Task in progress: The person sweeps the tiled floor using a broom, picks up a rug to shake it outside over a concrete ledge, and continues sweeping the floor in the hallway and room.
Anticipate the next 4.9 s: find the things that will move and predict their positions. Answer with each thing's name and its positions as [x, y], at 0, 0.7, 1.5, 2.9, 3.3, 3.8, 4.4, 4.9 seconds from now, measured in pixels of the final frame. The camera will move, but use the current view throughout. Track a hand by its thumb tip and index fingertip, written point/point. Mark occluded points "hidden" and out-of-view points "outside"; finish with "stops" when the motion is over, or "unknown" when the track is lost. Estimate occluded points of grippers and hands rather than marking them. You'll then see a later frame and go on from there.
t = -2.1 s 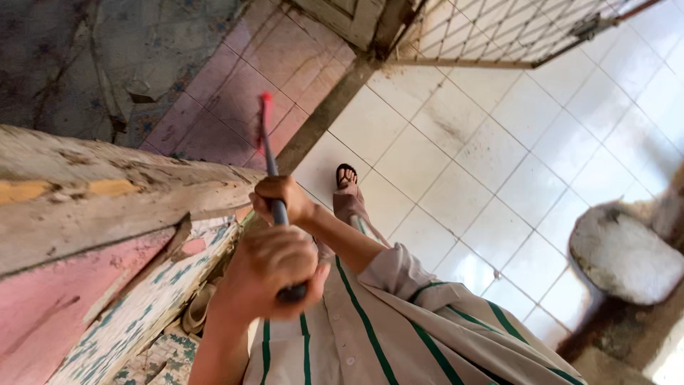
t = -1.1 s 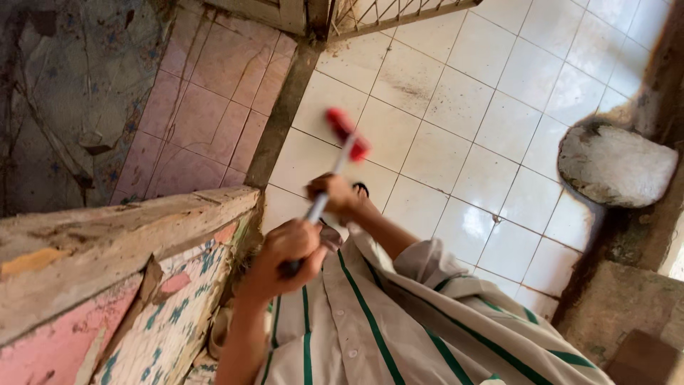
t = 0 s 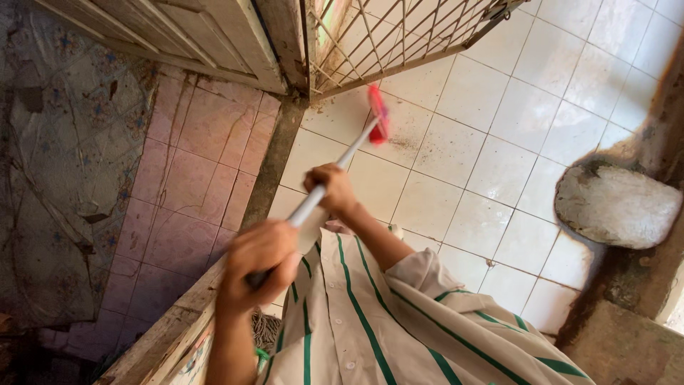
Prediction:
red broom with grey handle: [346, 157] [395, 157] [413, 161] [410, 266] [383, 312] [335, 287] [322, 266] [309, 233]
left hand: [290, 255]/[273, 266] [333, 249]/[326, 256] [334, 267]/[303, 256] [309, 305]/[295, 285] [298, 375]/[287, 369] [269, 374]/[271, 353] [273, 379]/[277, 359] [266, 342]/[275, 320]
right hand: [306, 182]/[313, 186] [335, 193]/[338, 191] [328, 188]/[332, 185] [354, 206]/[353, 225] [347, 256]/[343, 269] [305, 239]/[306, 249] [297, 251]/[297, 261] [296, 231]/[297, 239]

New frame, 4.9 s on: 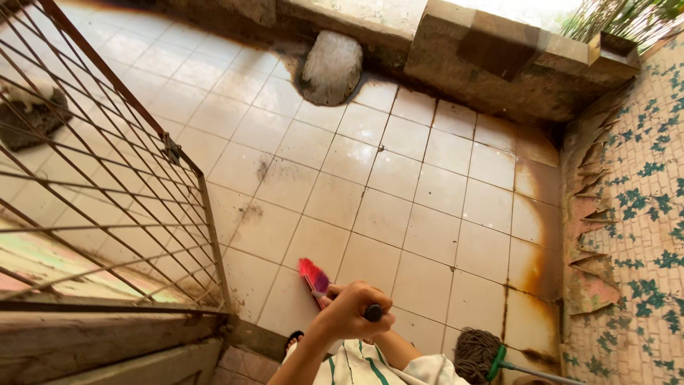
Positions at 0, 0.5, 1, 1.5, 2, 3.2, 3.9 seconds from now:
red broom with grey handle: [322, 293] [288, 287] [297, 301] [312, 265] [439, 312] [480, 224] [503, 187]
left hand: [387, 320]/[371, 313] [321, 316]/[304, 316] [162, 360]/[155, 353] [299, 382]/[297, 370] [390, 315]/[379, 305] [505, 297]/[503, 281] [551, 236]/[554, 223]
right hand: [333, 311]/[341, 310] [291, 310]/[298, 308] [265, 321]/[271, 314] [296, 279]/[300, 287] [386, 313]/[388, 317] [425, 240]/[432, 252] [451, 208]/[459, 217]

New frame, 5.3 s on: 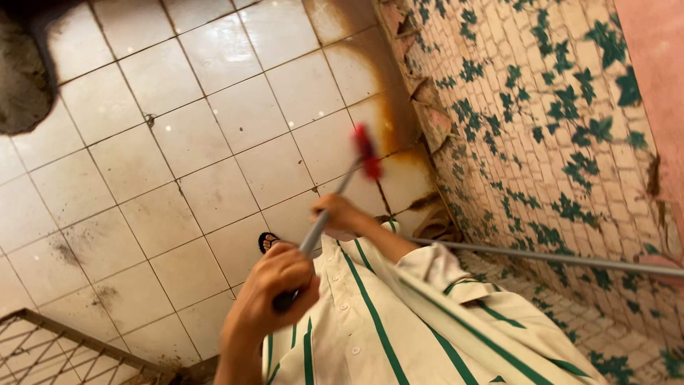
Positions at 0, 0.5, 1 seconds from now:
red broom with grey handle: [340, 190] [337, 161] [289, 130]
left hand: [317, 280]/[296, 290] [292, 273]/[262, 288] [297, 191]/[277, 170]
right hand: [313, 222]/[320, 217] [309, 199]/[311, 197] [277, 160]/[288, 162]

